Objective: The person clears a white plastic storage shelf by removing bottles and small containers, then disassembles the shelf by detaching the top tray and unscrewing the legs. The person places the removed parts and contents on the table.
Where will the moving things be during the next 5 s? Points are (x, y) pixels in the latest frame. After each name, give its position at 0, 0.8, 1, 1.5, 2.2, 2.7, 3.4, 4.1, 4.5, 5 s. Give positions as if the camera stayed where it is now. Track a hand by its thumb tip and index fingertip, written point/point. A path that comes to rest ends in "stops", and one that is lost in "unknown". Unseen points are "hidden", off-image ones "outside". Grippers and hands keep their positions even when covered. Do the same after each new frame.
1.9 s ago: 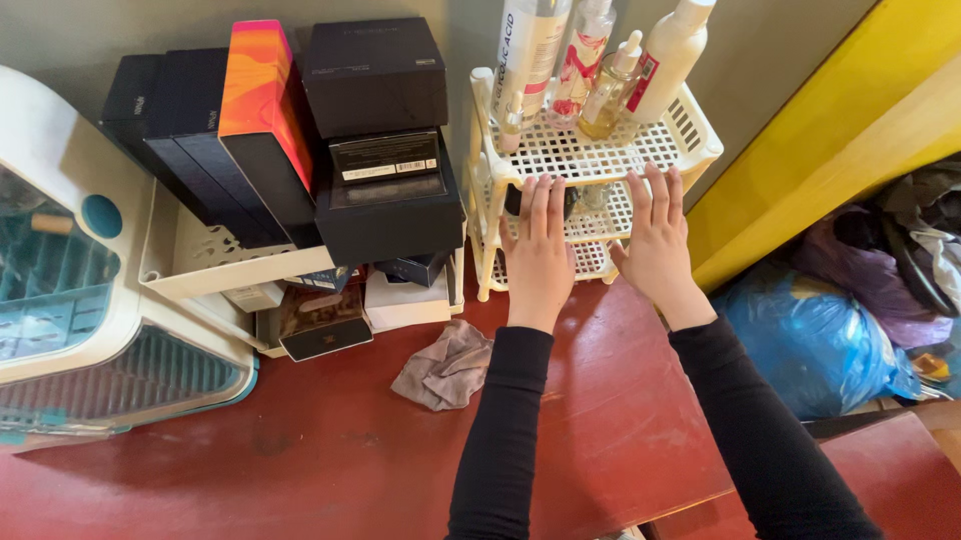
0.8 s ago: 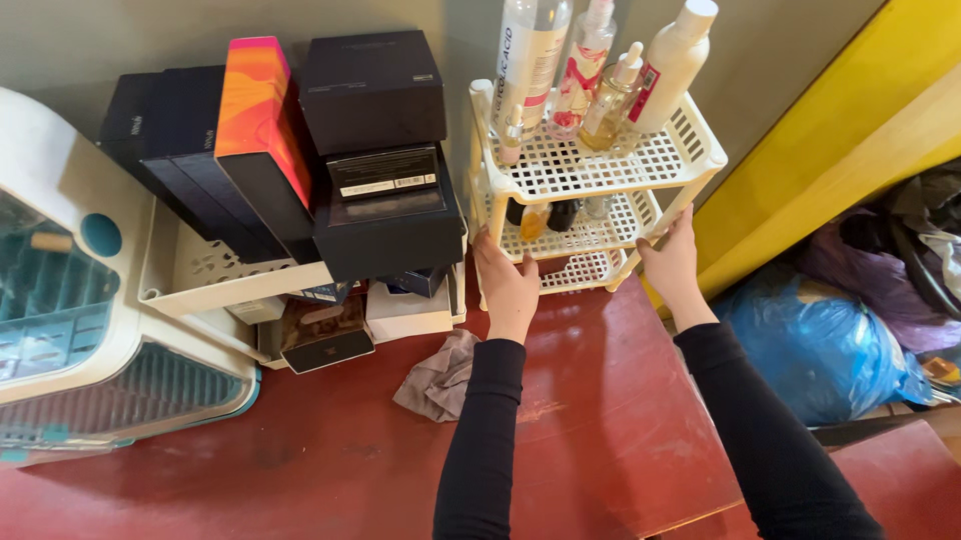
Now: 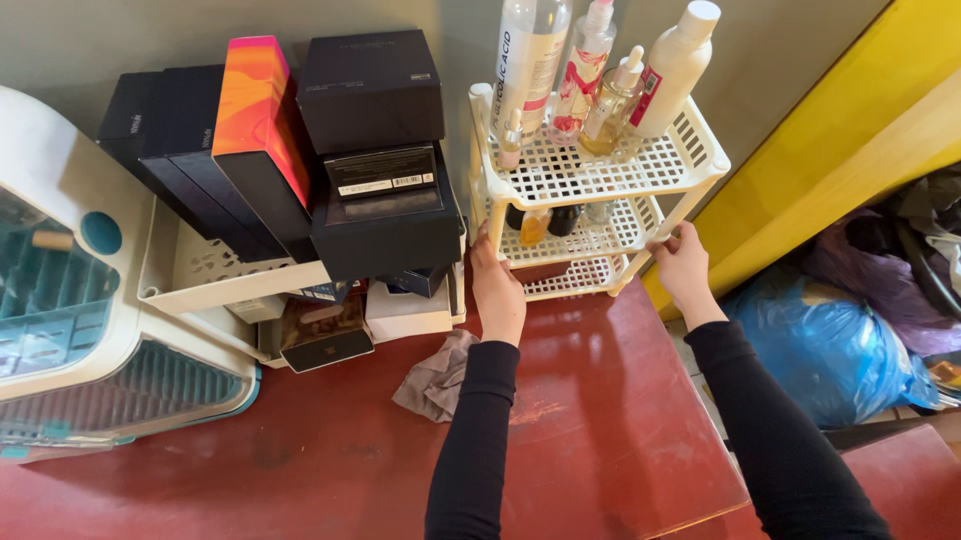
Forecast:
white plastic three-tier shelf: (590, 198) (618, 245) (628, 265) (642, 297) (644, 324) (640, 319) (644, 307) stops
tiny vial with white cap: (509, 152) (509, 152) (509, 152) (509, 152) (509, 152) (509, 152) hidden hidden (593, 308) (617, 305)
left hand: (500, 263)/(487, 221) (522, 317)/(509, 277) (528, 339)/(515, 300) (529, 373)/(518, 333) (529, 411)/(519, 371) (542, 418)/(521, 378) (618, 355)/(602, 316) (593, 312)/(586, 296) (613, 324)/(604, 300) (639, 373)/(640, 306)
right hand: (653, 244)/(666, 224) (687, 295)/(704, 274) (696, 316)/(712, 295) (705, 349)/(725, 331) (711, 381)/(728, 364) (709, 382)/(730, 362) (721, 351)/(723, 343) (601, 341)/(603, 295) (610, 325)/(596, 301) (633, 316)/(618, 304)

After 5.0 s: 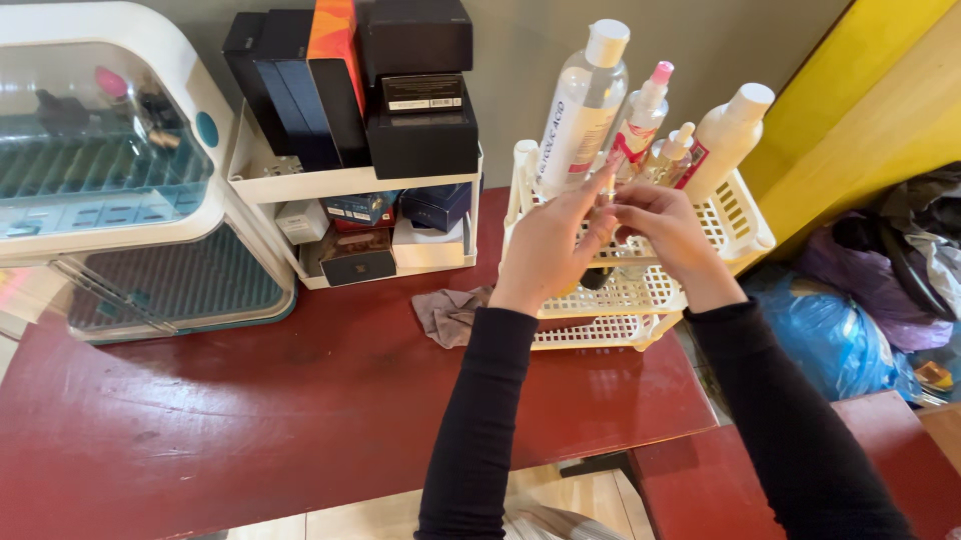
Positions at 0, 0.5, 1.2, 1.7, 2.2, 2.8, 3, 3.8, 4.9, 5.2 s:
tiny vial with white cap: (604, 207) (425, 237) (327, 336) (332, 345) (333, 353) (321, 358) stops
large clear glycolic acid bottle: (580, 114) (580, 114) (580, 114) (580, 114) (580, 114) (580, 114) (580, 114) (588, 113) (602, 129) (585, 113)
left hand: (612, 218)/(613, 157) (438, 267)/(404, 206) (321, 361)/(315, 326) (327, 367)/(327, 332) (331, 366)/(334, 336) (389, 273)/(383, 235) (454, 241)/(453, 200) (578, 165)/(529, 101) (605, 172)/(558, 137) (597, 136)/(547, 116)
right hand: (615, 209)/(604, 204) (443, 250)/(436, 235) (341, 344)/(341, 332) (346, 355)/(343, 337) (345, 361)/(345, 343) (404, 277)/(400, 262) (475, 258)/(469, 236) (600, 200)/(612, 161) (596, 199)/(613, 160) (592, 176)/(606, 131)

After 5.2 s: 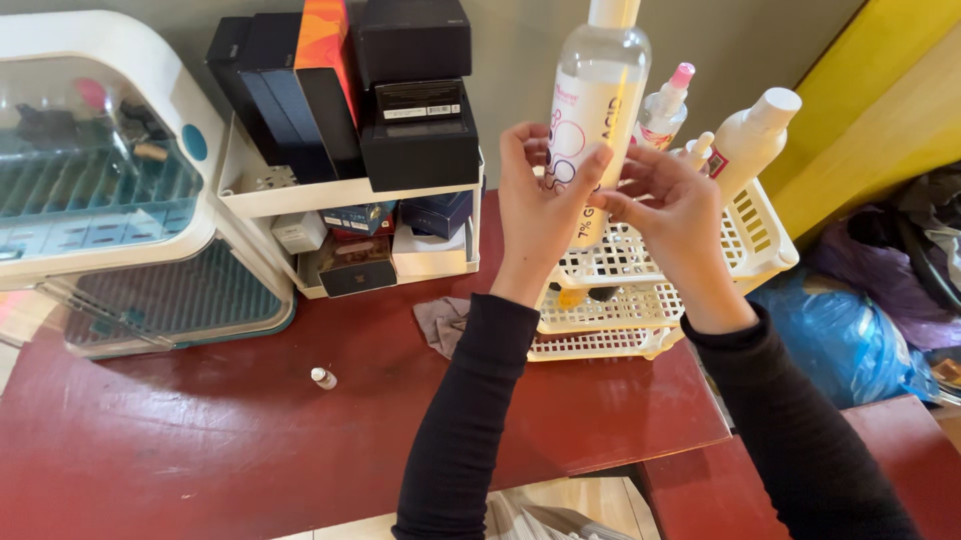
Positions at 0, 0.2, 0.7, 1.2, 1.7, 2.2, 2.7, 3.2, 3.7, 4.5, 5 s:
large clear glycolic acid bottle: (592, 127) (559, 124) (366, 214) (269, 309) (299, 334) (295, 328) (267, 333) stops
spray bottle with pink nozzle: (661, 114) (661, 114) (661, 114) (661, 114) (661, 114) (661, 114) (661, 114) (661, 114) (660, 127) (639, 140) (514, 192)
left hand: (605, 154)/(550, 131) (573, 146)/(526, 106) (384, 254)/(335, 203) (278, 339)/(238, 304) (298, 356)/(273, 320) (300, 344)/(252, 305) (337, 280)/(282, 238) (577, 249)/(547, 188) (649, 180)/(620, 126) (647, 158)/(629, 119) (513, 182)/(502, 138)
right hand: (600, 195)/(615, 145) (574, 190)/(586, 140) (392, 285)/(397, 234) (281, 356)/(296, 310) (326, 360)/(329, 320) (339, 359)/(328, 310) (380, 308)/(352, 235) (573, 249)/(572, 187) (669, 173)/(703, 125) (654, 156)/(662, 131) (533, 165)/(528, 126)

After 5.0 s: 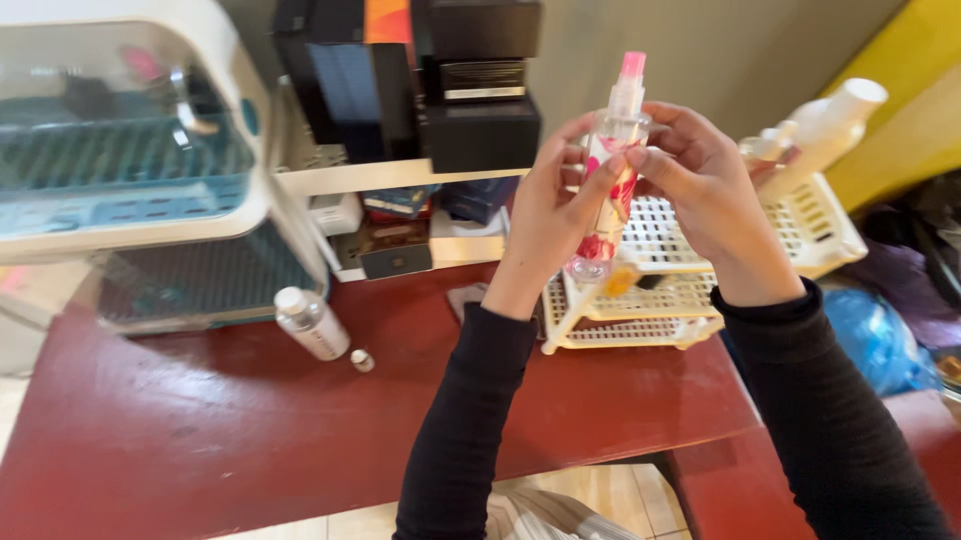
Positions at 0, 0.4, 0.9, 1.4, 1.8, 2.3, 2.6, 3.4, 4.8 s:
spray bottle with pink nozzle: (608, 180) (398, 248) (319, 326) (325, 341) (314, 337) (303, 349) stops
dropper bottle of yellow oil: (766, 150) (766, 150) (766, 150) (766, 150) (766, 150) (766, 150) (766, 150) (750, 165) (472, 257)
left hand: (614, 169)/(596, 125) (408, 255)/(377, 216) (328, 334)/(306, 310) (334, 354)/(307, 332) (329, 347)/(275, 316) (504, 249)/(472, 173) (690, 208)/(679, 133) (715, 176)/(725, 154) (492, 299)/(445, 238)
right hand: (637, 152)/(630, 113) (403, 251)/(396, 206) (318, 337)/(314, 300) (319, 353)/(312, 322) (325, 348)/(315, 317) (500, 240)/(491, 190) (711, 192)/(730, 149) (736, 199)/(785, 162) (483, 292)/(470, 231)

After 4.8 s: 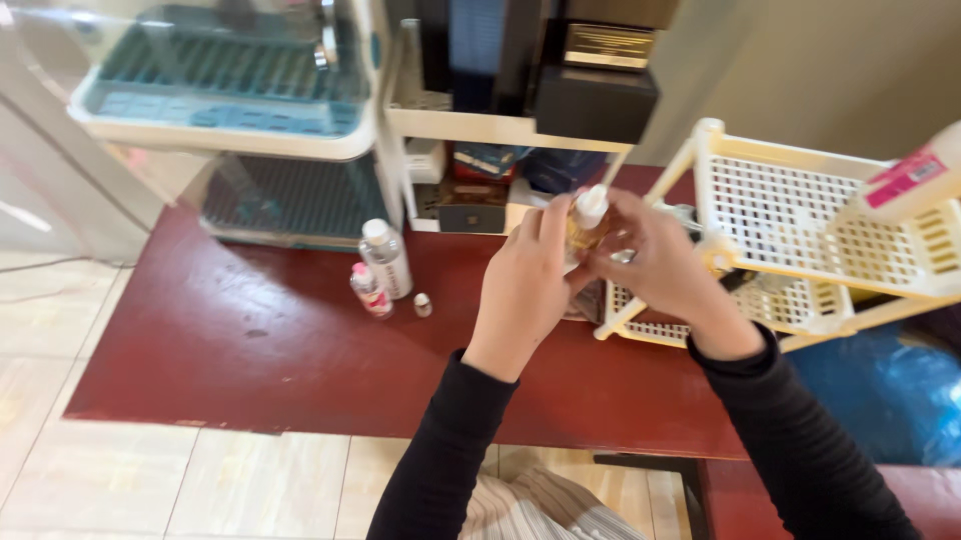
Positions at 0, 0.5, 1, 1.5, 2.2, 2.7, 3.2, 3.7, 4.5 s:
dropper bottle of yellow oil: (586, 222) (422, 288) (410, 305) (420, 310) (408, 318) stops
white lotion bottle with pink label: (908, 183) (908, 183) (908, 183) (908, 183) (908, 183) (908, 183) (908, 183) outside outside
left hand: (594, 267)/(568, 197) (430, 313)/(407, 282) (415, 323)/(395, 297) (424, 329)/(405, 304) (472, 294)/(447, 248) (695, 268)/(687, 196) (895, 238)/(910, 167) (935, 208)/outside (924, 208)/outside
right hand: (585, 260)/(585, 198) (427, 310)/(421, 269) (416, 322)/(411, 290) (422, 327)/(417, 293) (471, 293)/(471, 245) (705, 254)/(696, 208) (910, 232)/(942, 199) (937, 197)/outside (934, 196)/outside

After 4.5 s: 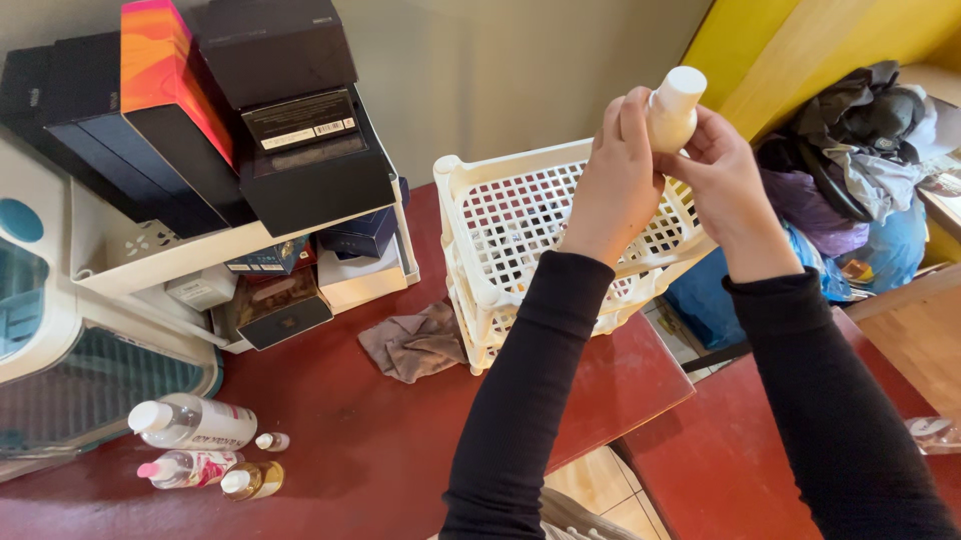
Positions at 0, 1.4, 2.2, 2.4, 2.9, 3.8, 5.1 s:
white lotion bottle with pink label: (670, 120) (173, 380) (177, 476) (183, 481) (195, 483) (184, 508) (184, 508)
left hand: (654, 167)/(644, 92) (219, 425)/(92, 380) (198, 505)/(124, 485) (208, 498)/(146, 479) (226, 490)/(169, 477) (352, 426)/(304, 381) (540, 332)/(509, 286)
right hand: (656, 154)/(668, 102) (193, 425)/(157, 351) (197, 504)/(173, 448) (194, 509)/(166, 462) (202, 500)/(187, 465) (348, 407)/(335, 359) (536, 288)/(539, 266)

